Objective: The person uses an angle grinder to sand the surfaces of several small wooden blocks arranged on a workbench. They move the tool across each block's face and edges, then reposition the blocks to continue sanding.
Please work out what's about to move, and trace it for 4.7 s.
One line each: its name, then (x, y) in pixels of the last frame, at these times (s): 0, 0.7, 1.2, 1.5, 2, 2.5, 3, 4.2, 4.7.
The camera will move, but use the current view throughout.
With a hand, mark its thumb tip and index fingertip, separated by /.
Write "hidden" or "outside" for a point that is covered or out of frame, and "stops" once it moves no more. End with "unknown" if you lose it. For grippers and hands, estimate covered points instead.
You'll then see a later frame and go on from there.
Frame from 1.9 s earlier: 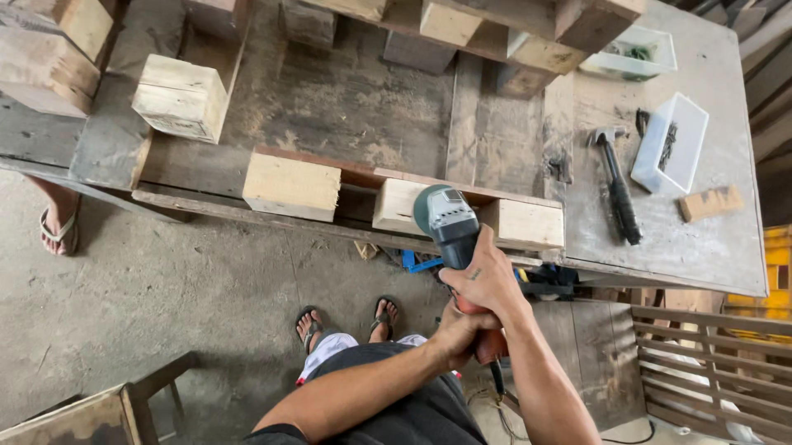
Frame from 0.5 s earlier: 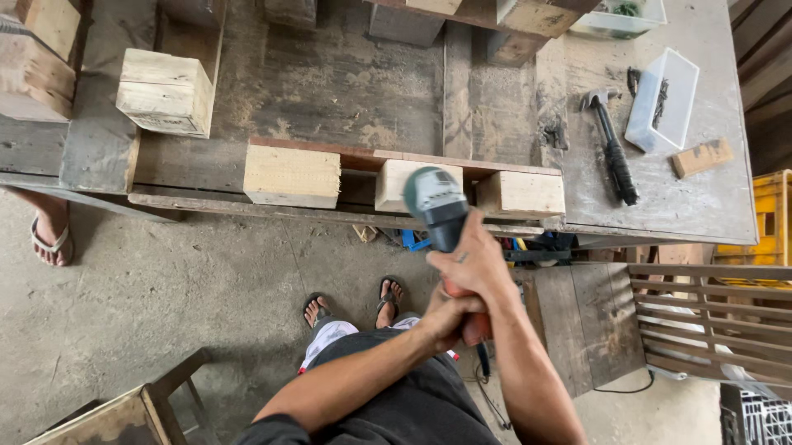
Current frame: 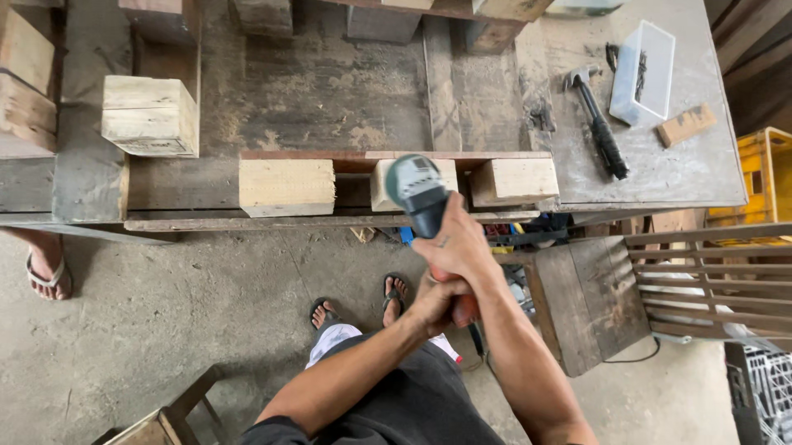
orange and black angle grinder: (436, 235) (447, 227) (461, 226) (432, 233) (455, 249) (371, 273) (389, 267) (390, 244) (409, 254)
left hand: (475, 285)/(476, 267) (482, 277)/(483, 258) (494, 273)/(493, 252) (467, 286)/(464, 249) (476, 313)/(475, 284) (402, 336)/(394, 307) (423, 328)/(413, 297) (430, 298)/(402, 280) (448, 314)/(428, 282)
right hand: (424, 240)/(456, 203) (435, 236)/(460, 196) (447, 232)/(472, 196) (416, 245)/(443, 189) (434, 255)/(479, 232) (344, 277)/(396, 243) (366, 270)/(414, 243) (375, 247)/(398, 205) (392, 266)/(419, 224)

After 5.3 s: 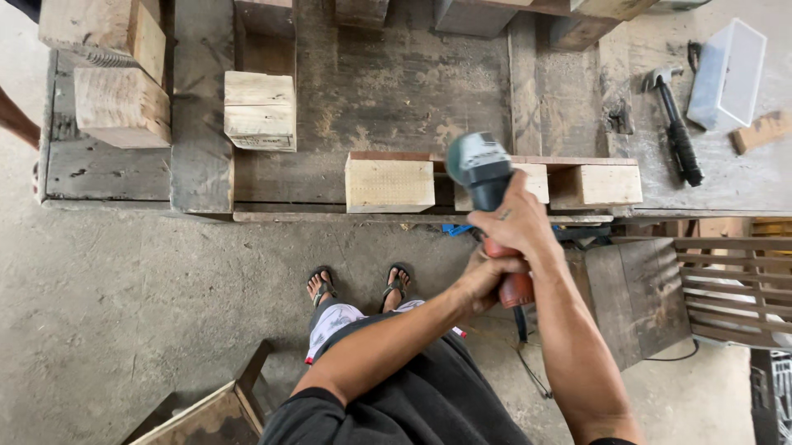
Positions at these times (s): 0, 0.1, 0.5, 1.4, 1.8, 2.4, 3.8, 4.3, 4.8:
orange and black angle grinder: (496, 214) (511, 217) (506, 212) (429, 215) (467, 214) (466, 235) (494, 255) (448, 215) (431, 217)
left hand: (526, 266)/(524, 243) (532, 267)/(527, 244) (531, 265)/(530, 246) (458, 265)/(464, 244) (485, 262)/(489, 238) (485, 289)/(488, 265) (498, 324)/(507, 293) (451, 272)/(447, 240) (458, 269)/(452, 240)
right hand: (474, 218)/(515, 184) (482, 215)/(527, 184) (483, 210)/(531, 183) (406, 220)/(445, 182) (438, 208)/(486, 179) (439, 233)/(489, 201) (471, 254)/(532, 231) (431, 228)/(472, 197) (417, 235)/(450, 183)

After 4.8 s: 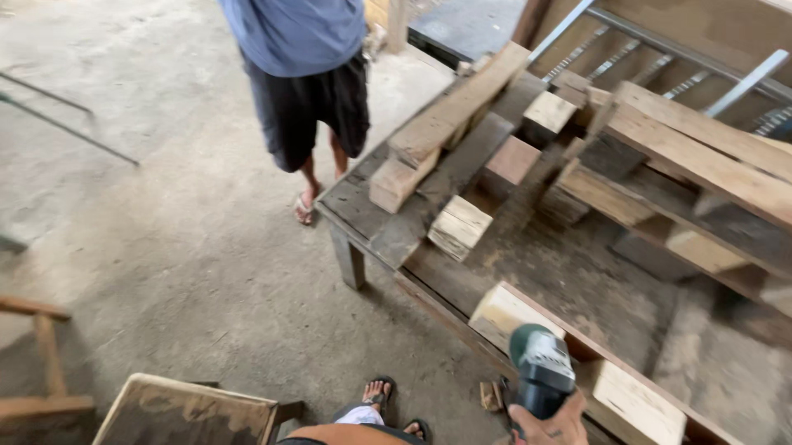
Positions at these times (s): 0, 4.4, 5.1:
orange and black angle grinder: (540, 396) outside (581, 444)
right hand: (517, 403)/(573, 382) outside/(655, 430) (556, 434)/(625, 418)

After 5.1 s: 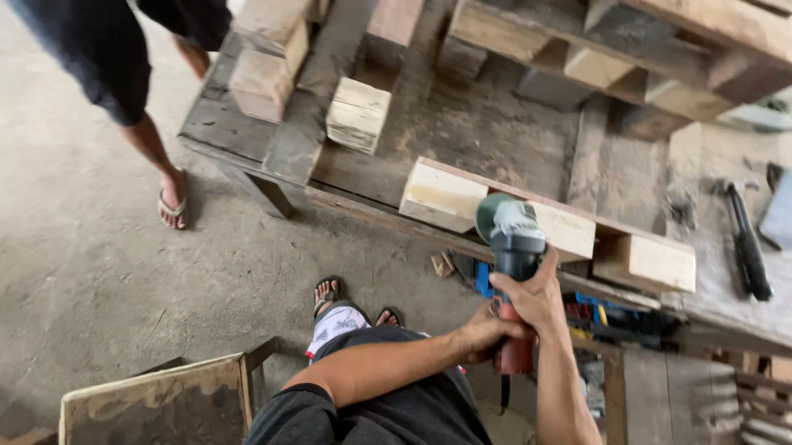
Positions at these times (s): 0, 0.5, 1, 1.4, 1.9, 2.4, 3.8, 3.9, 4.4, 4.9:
orange and black angle grinder: (515, 277) (496, 270) (491, 272) (474, 276) (477, 287) (488, 309) (489, 284) (488, 298) (576, 382) (638, 432)
left hand: (533, 332)/(537, 311) (515, 325)/(528, 306) (491, 323)/(508, 309) (468, 334)/(493, 318) (464, 345)/(485, 330) (474, 365)/(496, 355) (484, 346)/(495, 340) (482, 352)/(493, 343) (522, 429)/(534, 382) (520, 254)/(554, 206)
right hand: (494, 277)/(545, 242) (474, 269)/(533, 224) (463, 264)/(532, 232) (446, 271)/(511, 245) (445, 272)/(518, 256) (464, 296)/(533, 286) (468, 278)/(525, 273) (469, 285)/(521, 280) (563, 384)/(575, 371) (638, 431)/(645, 416)

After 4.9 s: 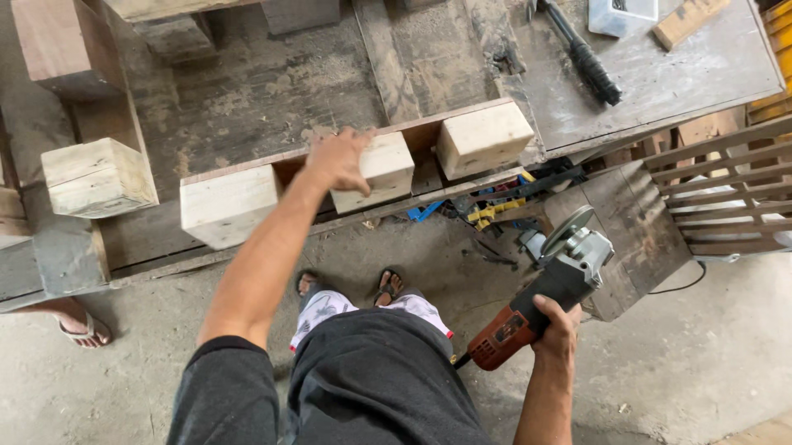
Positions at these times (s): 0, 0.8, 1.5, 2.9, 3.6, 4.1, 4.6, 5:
orange and black angle grinder: (544, 297) (530, 254) (525, 236) (517, 227) (511, 231) (520, 228) (512, 211) (520, 202)
wooden plank with three pale blocks: (369, 168) (346, 187) (322, 180) stops
left hand: (368, 202)/(376, 132) (355, 228)/(364, 150) (470, 319)/(480, 262) (542, 300)/(541, 277) (537, 305)/(533, 281) (542, 303)/(543, 281) (542, 282)/(541, 265) (545, 268)/(541, 251)
right hand: (542, 298)/(547, 278) (522, 257)/(529, 240) (508, 235)/(523, 214) (490, 225)/(541, 194) (479, 229)/(527, 194) (487, 224)/(538, 193) (480, 207)/(528, 172) (488, 194)/(538, 168)

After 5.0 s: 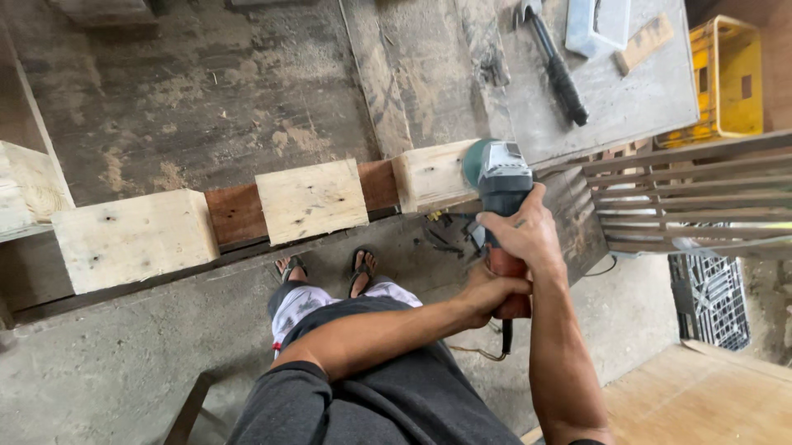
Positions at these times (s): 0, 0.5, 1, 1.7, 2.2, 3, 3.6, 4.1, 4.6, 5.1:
orange and black angle grinder: (505, 225) (492, 212) (511, 218) (514, 256) (515, 242) (504, 220) (524, 251) (472, 244) (477, 250) (459, 258)
left hand: (525, 290)/(519, 271) (516, 277)/(510, 253) (528, 282)/(523, 262) (541, 318)/(529, 293) (551, 305)/(540, 286) (541, 284)/(530, 268) (531, 323)/(523, 297) (477, 312)/(477, 283) (469, 318)/(471, 280) (459, 319)/(464, 292)
right hand: (478, 217)/(525, 194) (461, 206)/(512, 176) (485, 210)/(532, 189) (497, 249)/(539, 223) (496, 236)/(534, 211) (484, 221)/(522, 197) (506, 256)/(546, 232) (453, 251)/(497, 224) (456, 253)/(499, 234) (437, 260)/(486, 237)

